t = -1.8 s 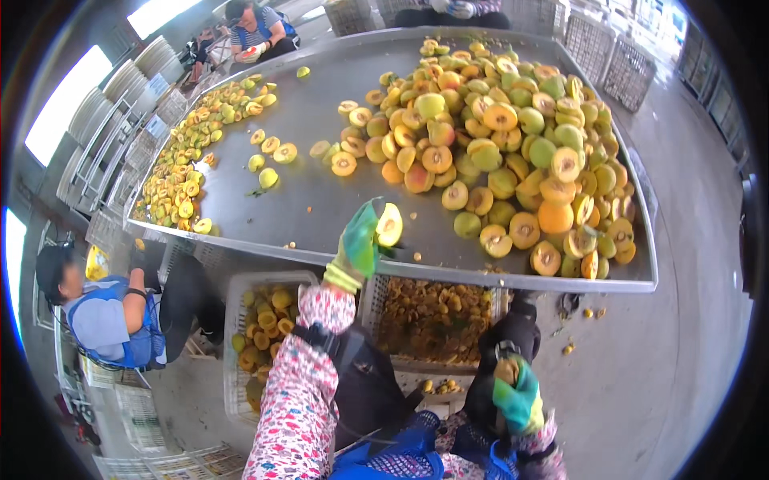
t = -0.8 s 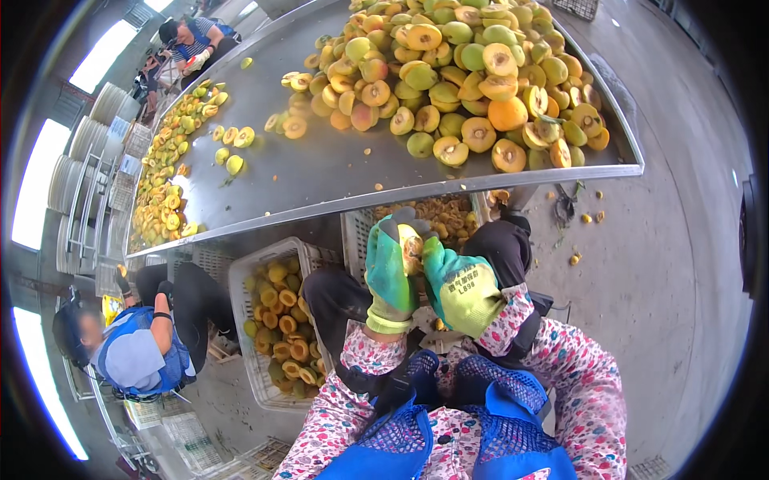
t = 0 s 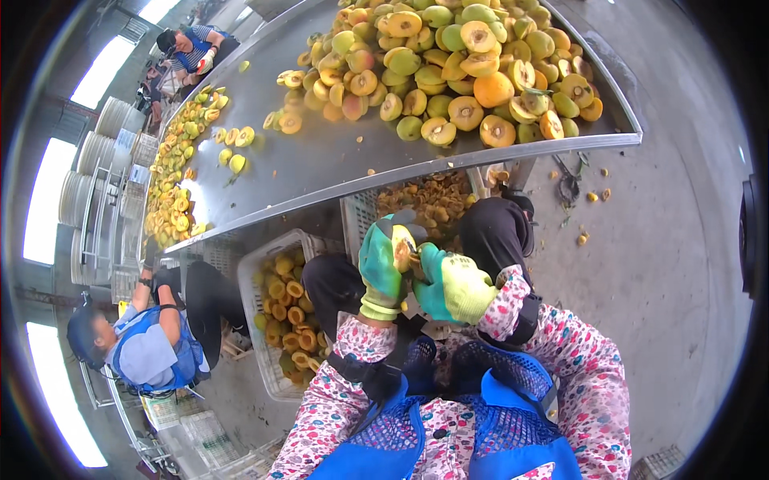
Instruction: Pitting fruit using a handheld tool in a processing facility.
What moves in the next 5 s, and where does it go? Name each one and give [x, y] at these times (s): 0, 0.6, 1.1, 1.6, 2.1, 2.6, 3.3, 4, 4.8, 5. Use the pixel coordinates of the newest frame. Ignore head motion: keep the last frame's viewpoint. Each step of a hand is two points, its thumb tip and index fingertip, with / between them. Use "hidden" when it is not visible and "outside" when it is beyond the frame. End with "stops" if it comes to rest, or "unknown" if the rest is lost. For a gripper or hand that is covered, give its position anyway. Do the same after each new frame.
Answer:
yellow-green peach half: [402, 247] [400, 248] [406, 237] [364, 242] [391, 244] [392, 251] [399, 258] [410, 265] [452, 255] [441, 255]
metal pitting tool: [415, 257] [408, 255] [417, 250] [416, 244] [430, 232] [422, 249] [410, 256] [432, 261] [457, 267] [452, 266]
left hand: [395, 233]/[400, 217] [381, 228]/[403, 218] [415, 228]/[421, 219] [345, 234]/[355, 212] [388, 247]/[377, 220] [367, 235]/[385, 215] [375, 242]/[398, 228] [418, 253]/[416, 239] [448, 235]/[448, 226] [452, 235]/[444, 218]
right hand: [420, 287]/[427, 272] [414, 291]/[421, 270] [415, 274]/[427, 262] [410, 273]/[408, 260] [420, 257]/[422, 243] [430, 278]/[431, 251] [421, 289]/[422, 264] [428, 303]/[436, 280] [454, 300]/[461, 288] [451, 292]/[453, 290]

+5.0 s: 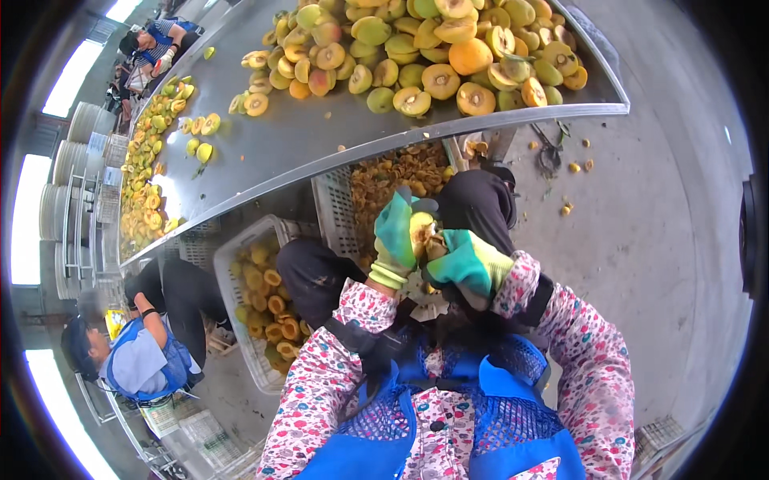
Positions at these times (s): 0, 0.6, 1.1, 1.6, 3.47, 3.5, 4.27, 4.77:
yellow-green peach half: [421, 233] [422, 252] [396, 263] [378, 259] [304, 257] [288, 266] hidden hidden
metal pitting tool: [434, 245] [438, 258] [411, 270] [384, 271] [404, 232] [407, 228] [440, 246] [452, 252]
left hand: [431, 211]/[422, 193] [424, 219]/[441, 226] [389, 235]/[410, 233] [357, 238]/[383, 229] [295, 245]/[292, 236] [276, 252]/[272, 243] [326, 141]/[318, 130] [367, 97]/[342, 81]
right hand: [434, 273]/[436, 270] [440, 286]/[437, 290] [413, 299]/[409, 298] [388, 296]/[389, 299] [401, 268]/[396, 264] [406, 262]/[400, 258] [427, 263]/[429, 262] [440, 270]/[443, 267]

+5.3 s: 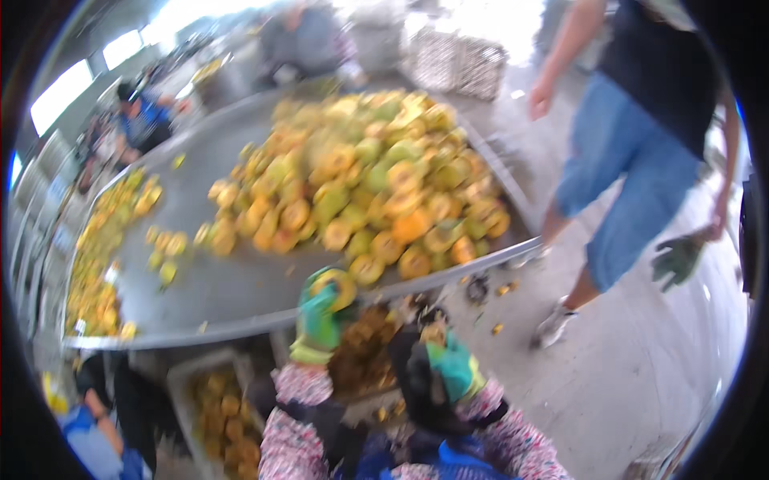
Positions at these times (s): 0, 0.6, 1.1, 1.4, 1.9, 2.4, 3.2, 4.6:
metal pitting tool: [434, 331] [366, 365] [371, 363] [363, 372] [349, 370] [349, 372] [356, 380] [366, 390]
yellow-green peach half: [335, 288] [343, 357] [341, 366] [335, 369] [337, 372] [341, 372] [350, 378] [357, 386]
left hand: [330, 291]/[331, 272] [312, 339]/[346, 327] [337, 354]/[336, 338] [313, 351]/[335, 342] [302, 357]/[334, 344] [322, 364]/[337, 344] [348, 362]/[343, 362] [354, 369]/[352, 362]
right hand: [415, 363]/[416, 358] [361, 383]/[359, 375] [369, 387]/[365, 381] [367, 390]/[365, 373] [364, 396]/[361, 376] [360, 407]/[361, 381] [366, 410]/[365, 388] [375, 408]/[373, 389]

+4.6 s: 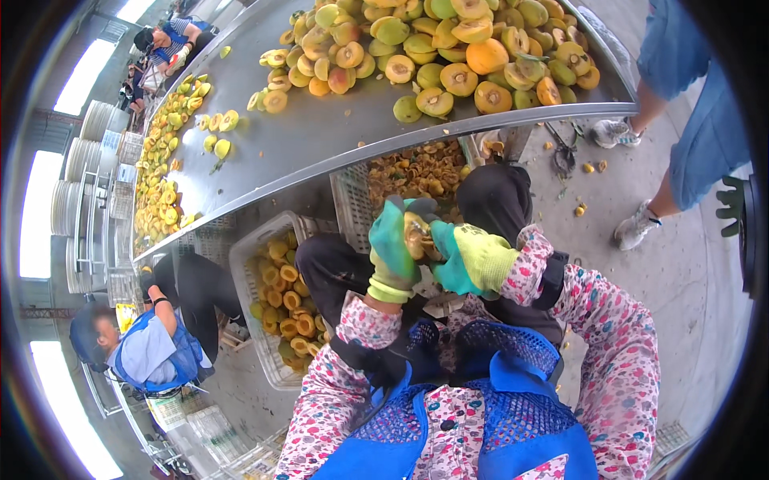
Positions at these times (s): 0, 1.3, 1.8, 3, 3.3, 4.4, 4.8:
metal pitting tool: [428, 244] [441, 211] [415, 231] [411, 234] [419, 233] [489, 199] [520, 183]
yellow-green peach half: [415, 235] [415, 214] [396, 222] [403, 227] [408, 229] [439, 207] [487, 165]
left hand: [413, 214]/[413, 207] [383, 210]/[389, 181] [364, 211]/[382, 198] [402, 218]/[412, 214] [397, 220]/[407, 204] [451, 214]/[411, 144] [511, 194]/[447, 100]
right hand: [435, 268]/[436, 244] [417, 238]/[418, 219] [416, 254]/[423, 235] [424, 271]/[429, 248] [424, 275]/[433, 244] [447, 248]/[452, 213] [487, 198]/[494, 176]

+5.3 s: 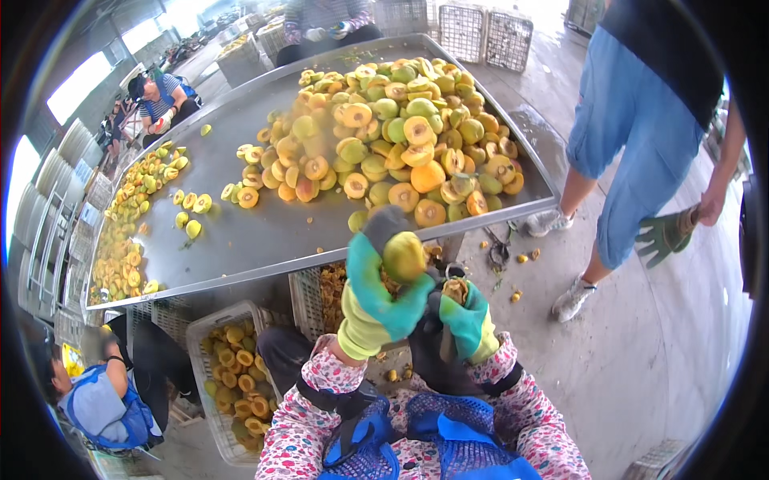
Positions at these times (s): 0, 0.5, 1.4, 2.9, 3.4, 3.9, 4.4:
metal pitting tool: [455, 284] [524, 320] [481, 309] hidden hidden hidden hidden
yellow-green peach half: [404, 257] [342, 253] hidden hidden hidden hidden hidden
left hand: [420, 275]/[389, 222] [323, 235]/[328, 222] [439, 271]/[437, 266] [425, 300]/[429, 290] [437, 276]/[440, 263] [433, 272]/[432, 268] [425, 291]/[431, 279]
right hand: [442, 299]/[441, 291] [513, 315]/[505, 319] [465, 317]/[466, 318] [426, 292]/[419, 285] [419, 297]/[414, 289] [425, 299]/[423, 290] [437, 286]/[439, 286]

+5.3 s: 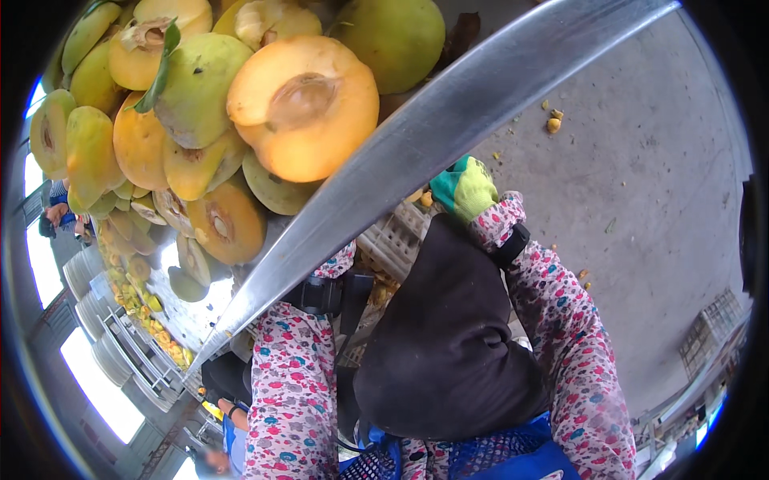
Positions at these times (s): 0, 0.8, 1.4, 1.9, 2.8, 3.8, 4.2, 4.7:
stained brown-white sheet: hidden hidden [442, 186] hidden hidden [452, 199] [450, 206] [456, 193]
left hand: [385, 181]/[394, 158] [374, 182]/[376, 159] [421, 213]/[429, 194] [420, 194]/[414, 188] [465, 189]/[457, 172] [417, 182]/[408, 184] [421, 179]/[412, 180] [429, 181]/[423, 179]
right hand: [431, 181]/[435, 173] [420, 160]/[425, 155] [472, 161]/[470, 162] [482, 161]/[474, 152] [486, 169]/[484, 156] [493, 163]/[495, 163] [495, 172]/[494, 169] [489, 186]/[485, 174]

